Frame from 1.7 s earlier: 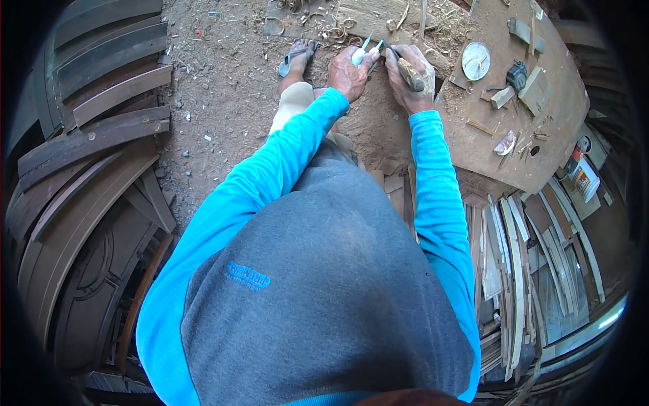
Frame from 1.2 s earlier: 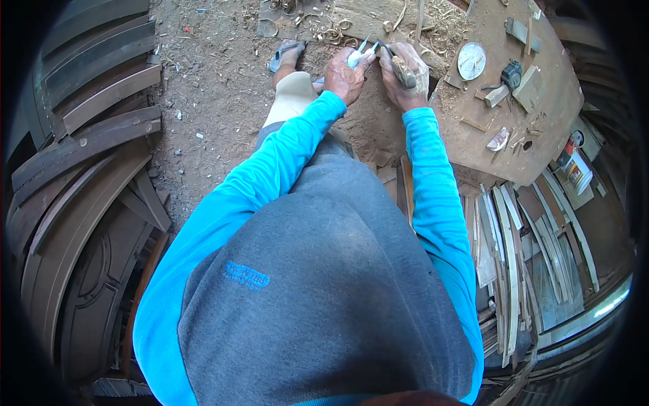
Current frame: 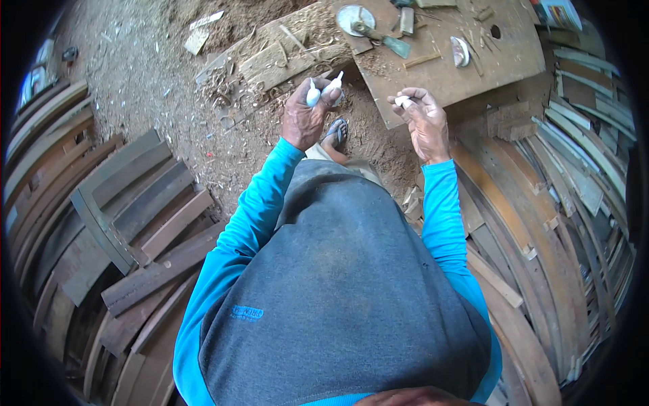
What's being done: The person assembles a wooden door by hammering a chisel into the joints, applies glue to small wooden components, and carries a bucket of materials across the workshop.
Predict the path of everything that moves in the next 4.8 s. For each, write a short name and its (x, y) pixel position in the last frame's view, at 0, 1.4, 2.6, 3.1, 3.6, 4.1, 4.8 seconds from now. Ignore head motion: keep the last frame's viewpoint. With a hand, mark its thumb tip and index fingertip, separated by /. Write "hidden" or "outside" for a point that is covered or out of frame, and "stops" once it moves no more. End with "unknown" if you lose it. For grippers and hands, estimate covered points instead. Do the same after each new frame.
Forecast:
pair of small white glue bottles: (322, 91) (427, 112) (384, 130) (316, 145) (309, 121) (452, 75) (543, 85)
wooden-handled putty knife: (381, 38) (381, 38) (381, 38) (358, 16) (372, 16) (491, 64) (570, 110)
round white plastic lid: (355, 20) (355, 20) (355, 20) (355, 20) (357, 22) (485, 64) (565, 105)
small pale wood piece: (403, 100) (453, 111) hidden hidden hidden hidden hidden
left hand: (336, 92)/(333, 88) (438, 120)/(434, 112) (404, 127)/(394, 117) (338, 132)/(326, 132) (328, 104)/(319, 102) (463, 75)/(458, 71) (546, 92)/(545, 87)
right hand: (407, 101)/(405, 92) (458, 107)/(457, 109) (392, 56)/(392, 42) (360, 33)/(363, 20) (365, 27)/(374, 18) (477, 62)/(478, 65) (560, 105)/(559, 108)

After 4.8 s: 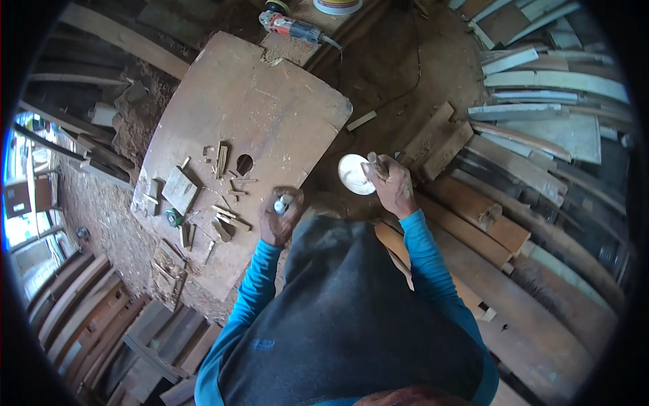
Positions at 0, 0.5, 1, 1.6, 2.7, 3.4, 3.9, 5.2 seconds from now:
pair of small white glue bottles: (282, 204) (311, 111) (331, 75) (358, 24) outside outside (499, 62) (473, 19)
wooden-handled putty knife: (378, 165) (375, 65) outside outside outside hidden hidden outside
round white plastic lid: (357, 174) (348, 95) (347, 56) (371, 12) outside outside (479, 37) outside
small pale wood piece: hidden (353, 93) (345, 51) (368, 8) outside outside hidden hidden
left hand: (302, 199)/(295, 195) (331, 107)/(326, 101) (342, 65)/(335, 66) (371, 18)/(361, 19) outside outside (489, 46)/(487, 50) (461, 4)/(459, 9)
right hand: (367, 167)/(374, 167) (357, 83)/(361, 86) outside outside outside unknown

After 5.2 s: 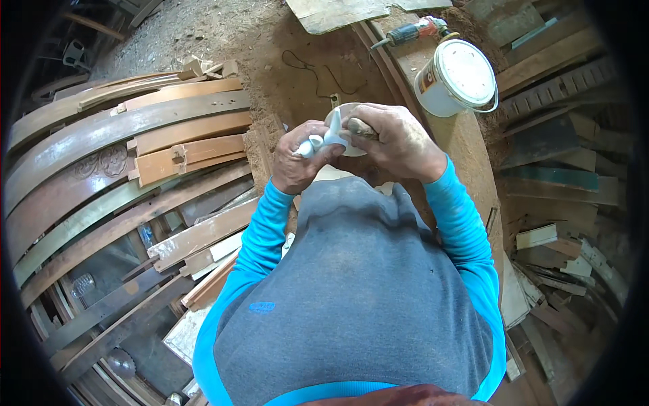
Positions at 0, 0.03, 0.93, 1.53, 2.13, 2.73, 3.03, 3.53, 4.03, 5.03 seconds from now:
pair of small white glue bottles: (308, 146) (303, 143) (237, 100) (219, 71) (188, 61) (155, 31) outside outside outside hidden
wooden-handled putty knife: (361, 128) (353, 125) (411, 93) (414, 16) outside outside outside outside hidden hidden
round white plastic lid: (348, 129) (343, 126) (270, 77) (248, 47) (206, 37) (170, 12) outside outside outside hidden
white glue bottle with red label: (334, 132) (328, 129) (257, 86) (236, 57) (199, 46) (163, 20) outside outside outside hidden
white lidded bucket with orange label: (455, 79) (455, 79) (455, 79) (459, 102) outside outside outside outside outside outside
left hand: (341, 151)/(333, 137) (336, 148)/(328, 135) (263, 93)/(254, 86) (243, 59)/(236, 59) (203, 48)/(199, 51) (167, 18)/(163, 22) outside outside outside unknown
right hand: (349, 139)/(350, 129) (344, 135)/(348, 127) (401, 94)/(406, 95) (504, 104)/(503, 111) unknown

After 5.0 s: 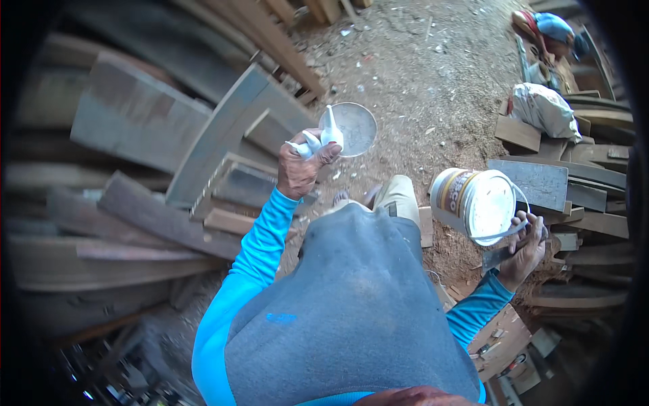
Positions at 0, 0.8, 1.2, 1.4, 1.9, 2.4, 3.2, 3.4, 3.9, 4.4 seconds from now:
pair of small white glue bottles: (304, 146) outside outside outside outside hidden hidden hidden hidden hidden
round white plastic lid: (348, 129) outside outside outside outside hidden hidden hidden hidden hidden
white glue bottle with red label: (331, 132) outside outside outside outside hidden hidden hidden hidden hidden
white lidded bucket with orange label: (473, 203) (494, 42) (490, 33) (490, 12) outside outside outside outside outside hidden
left hand: (338, 147)/(331, 135) outside outside outside outside unknown
right hand: (540, 220)/(531, 215) (513, 54)/(514, 60) (485, 32)/(487, 39) (486, 27)/(488, 31) outside outside outside outside outside outside

